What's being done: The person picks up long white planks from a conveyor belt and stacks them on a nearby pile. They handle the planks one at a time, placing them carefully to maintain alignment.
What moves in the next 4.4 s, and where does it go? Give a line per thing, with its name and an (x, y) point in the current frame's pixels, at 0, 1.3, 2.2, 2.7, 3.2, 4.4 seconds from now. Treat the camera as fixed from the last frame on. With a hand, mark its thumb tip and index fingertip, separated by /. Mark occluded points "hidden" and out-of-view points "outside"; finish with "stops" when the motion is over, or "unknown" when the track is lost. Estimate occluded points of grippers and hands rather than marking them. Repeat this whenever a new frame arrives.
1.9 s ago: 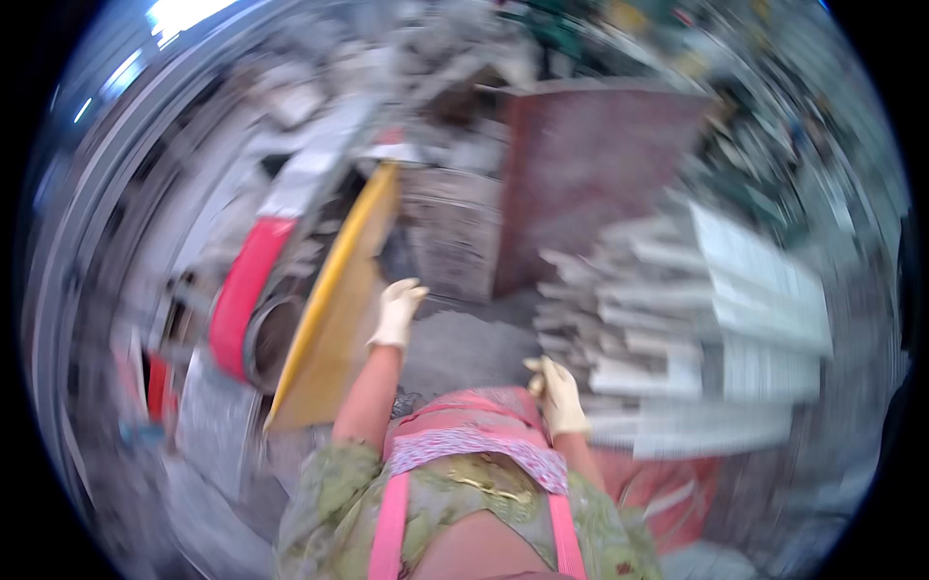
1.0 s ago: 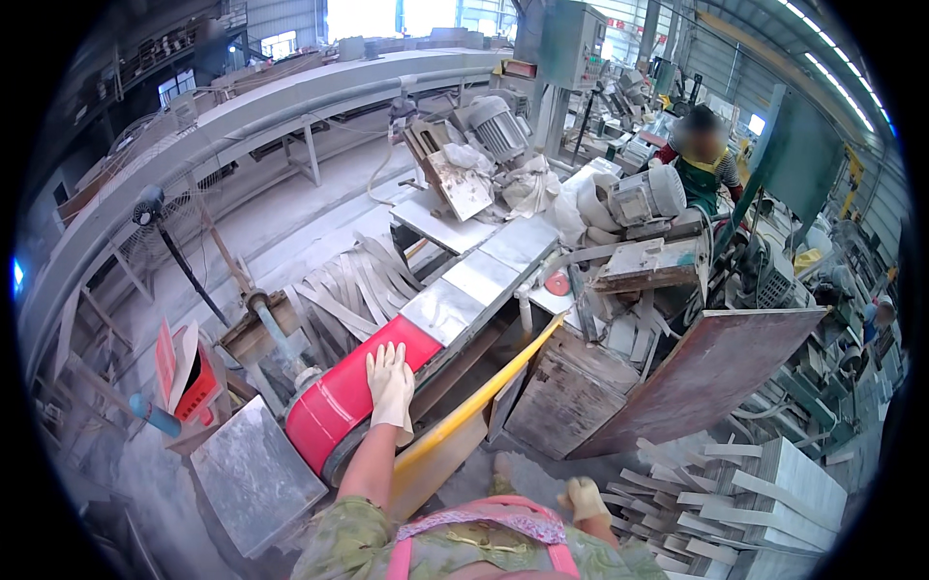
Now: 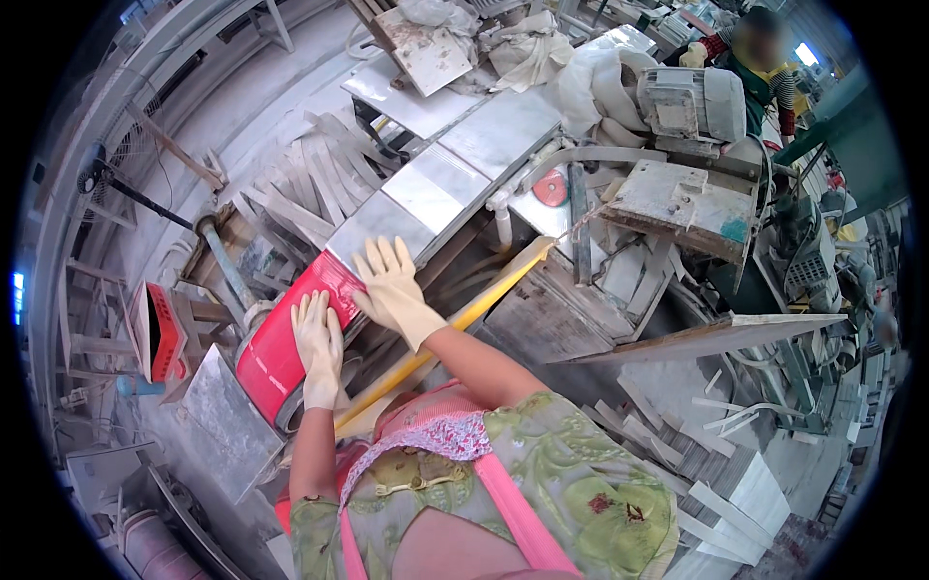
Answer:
stack of white marble tiles: (374, 235) (342, 244) (381, 216) (389, 212) (408, 182) (407, 189)
left hand: (330, 310)/(323, 293) (334, 231)/(344, 241) (387, 203)/(380, 210) (397, 201)/(377, 204) (420, 168)/(389, 179) (420, 167)/(376, 158)
right hand: (355, 296)/(360, 254) (386, 242)/(395, 214) (414, 190)/(417, 193) (433, 205)/(444, 174) (430, 181)/(431, 182) (470, 160)/(481, 140)

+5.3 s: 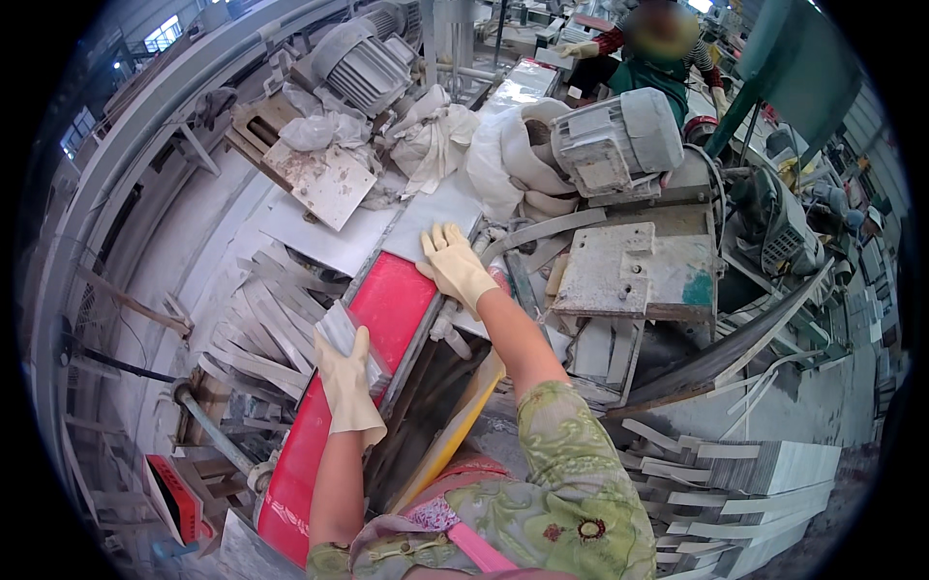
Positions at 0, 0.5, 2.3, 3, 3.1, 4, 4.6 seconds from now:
stack of white marble tiles: (350, 345) (351, 345) (346, 344) (322, 418) (320, 419) (317, 415) (312, 410)
left hand: (363, 331)/(313, 327) (366, 333)/(310, 327) (378, 349)/(316, 314) (318, 437)/(269, 422) (313, 440)/(276, 426) (339, 445)/(292, 390) (328, 437)/(295, 397)
right hand: (419, 264)/(426, 235) (381, 325)/(381, 328) (353, 379)/(358, 355) (349, 362)/(336, 352) (348, 400)/(318, 379) (321, 401)/(316, 376) (316, 388)/(320, 359)

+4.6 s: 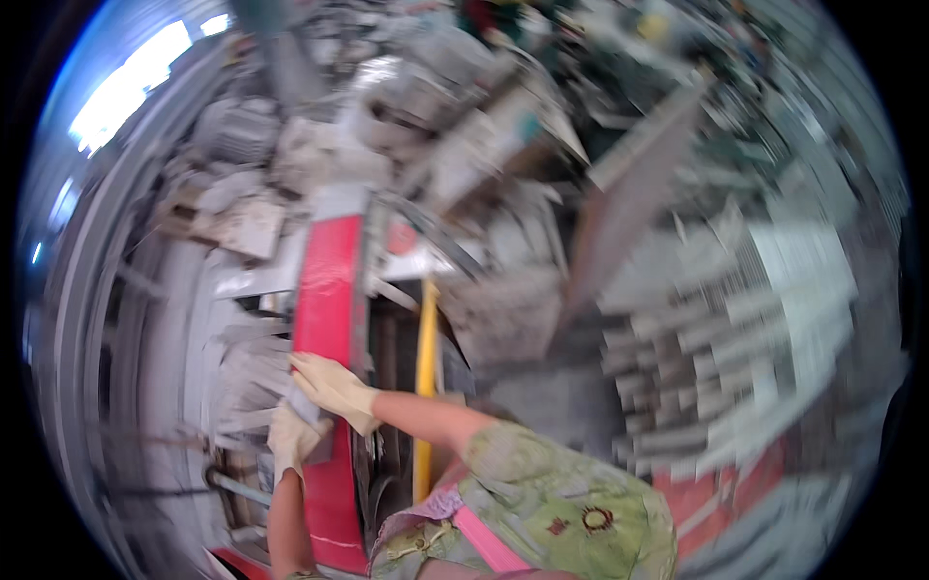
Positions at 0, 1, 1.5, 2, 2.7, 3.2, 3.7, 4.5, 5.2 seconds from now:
stack of white marble tiles: (303, 406) (544, 423) (778, 411) (775, 380) stops
left hand: (328, 426)/(289, 407) (524, 448)/(517, 389) (755, 399)/(784, 389) (761, 365)/(777, 368) (754, 380)/(786, 363) (741, 415)/(747, 411) (758, 408)/(752, 407) (745, 363)/(742, 346) (749, 363)/(743, 350)
right hand: (294, 378)/(290, 355) (666, 484)/(656, 475) (736, 474)/(725, 468) (737, 477)/(729, 471) (780, 413)/(775, 409) (788, 384)/(780, 391) (778, 399)/(759, 398) (782, 386)/(757, 401) (789, 396)/(766, 400)

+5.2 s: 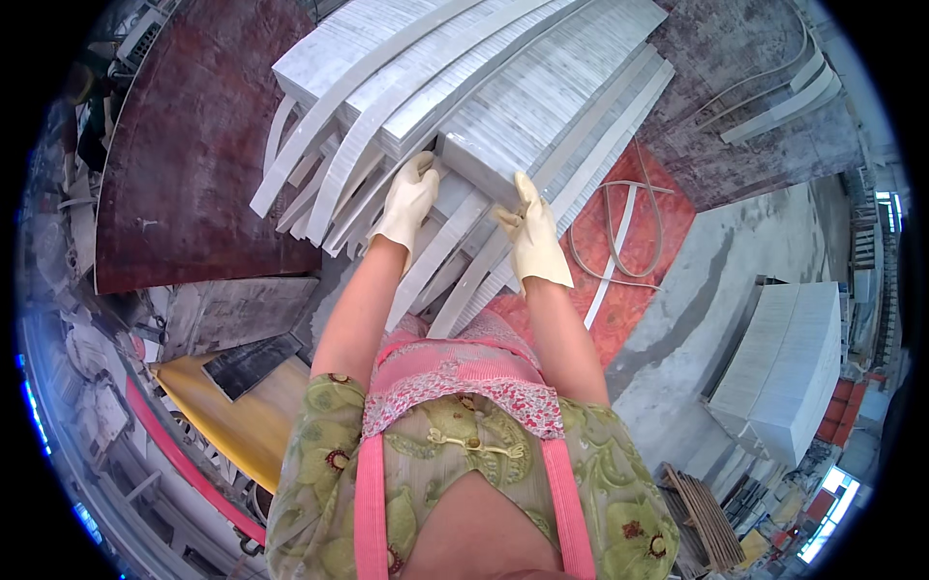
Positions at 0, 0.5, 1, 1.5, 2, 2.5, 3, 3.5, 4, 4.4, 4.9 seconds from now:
small grey-white marble tile: hidden hidden (480, 172) (488, 99) (460, 203) (453, 190) (454, 191) (450, 186) (442, 194) (446, 191) (454, 187)
left hand: (430, 173)/(427, 156) (433, 176)/(430, 159) (440, 188)/(439, 167) (439, 196)/(440, 183) (455, 209)/(480, 207) (447, 189)/(441, 223) (445, 202)/(446, 213) (441, 195)/(438, 214) (431, 199)/(418, 218) (434, 197)/(420, 218) (399, 196)/(410, 209)
right hand: (526, 177)/(518, 188) (530, 169)/(518, 184) (499, 183)/(524, 199) (477, 107)/(512, 116) (500, 196)/(489, 217) (484, 198)/(483, 229) (476, 213)/(490, 205) (466, 206)/(486, 199) (542, 165)/(521, 151) (553, 162)/(535, 153) (535, 208)/(533, 204)

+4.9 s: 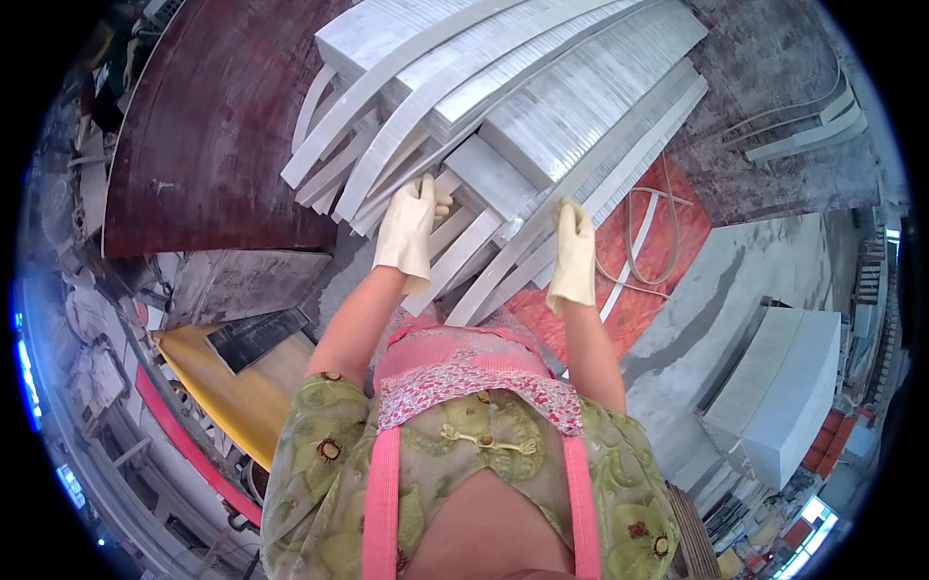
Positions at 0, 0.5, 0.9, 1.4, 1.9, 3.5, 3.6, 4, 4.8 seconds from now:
left hand: (434, 180)/(443, 195) (442, 179)/(447, 183) (450, 176)/(445, 168) (455, 182)/(440, 163) (452, 183)/(443, 166) (443, 169)/(442, 160) (445, 169)/(443, 161) (453, 170)/(454, 178) (471, 187)/(465, 197)
right hand: (570, 207)/(566, 203) (496, 210)/(527, 223) (497, 215)/(522, 228) (509, 201)/(499, 227) (514, 203)/(503, 225) (528, 214)/(532, 201) (514, 221)/(525, 191) (515, 223)/(524, 189) (548, 204)/(549, 193)

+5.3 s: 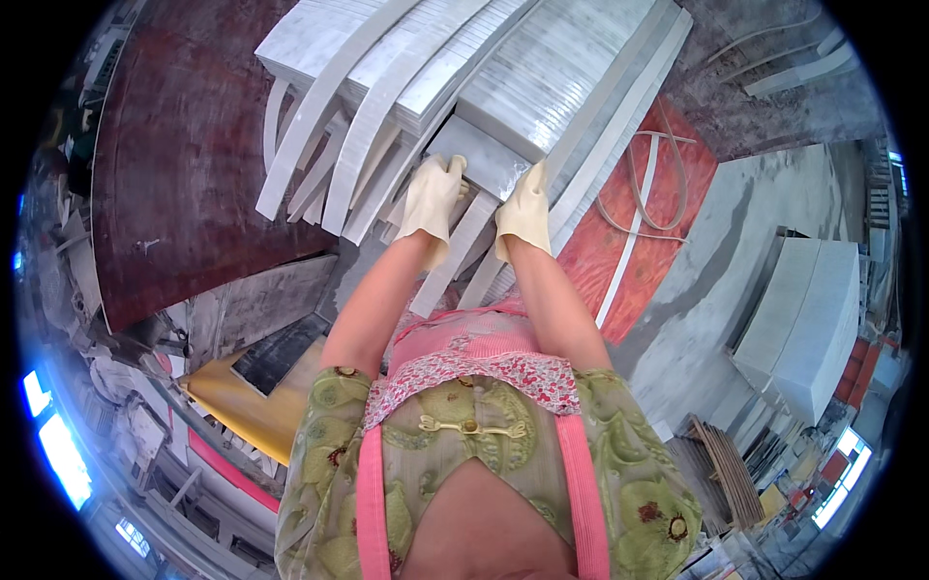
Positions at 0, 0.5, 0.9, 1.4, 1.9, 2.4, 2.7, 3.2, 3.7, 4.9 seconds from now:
left hand: (461, 157)/(456, 176) (458, 158)/(452, 176) (448, 153)/(453, 169) (416, 178)/(416, 168) (430, 173)/(426, 150) (434, 168)/(428, 145) (431, 164)/(421, 142) (426, 165)/(414, 146) (426, 166)/(413, 146) (428, 172)/(416, 154)
right hand: (516, 191)/(536, 163) (544, 167)/(528, 164) (583, 193)/(564, 185) (555, 206)/(547, 194) (498, 193)/(523, 149) (498, 188)/(522, 152) (517, 188)/(531, 171) (497, 170)/(495, 196) (502, 171)/(498, 191) (591, 115)/(585, 114)

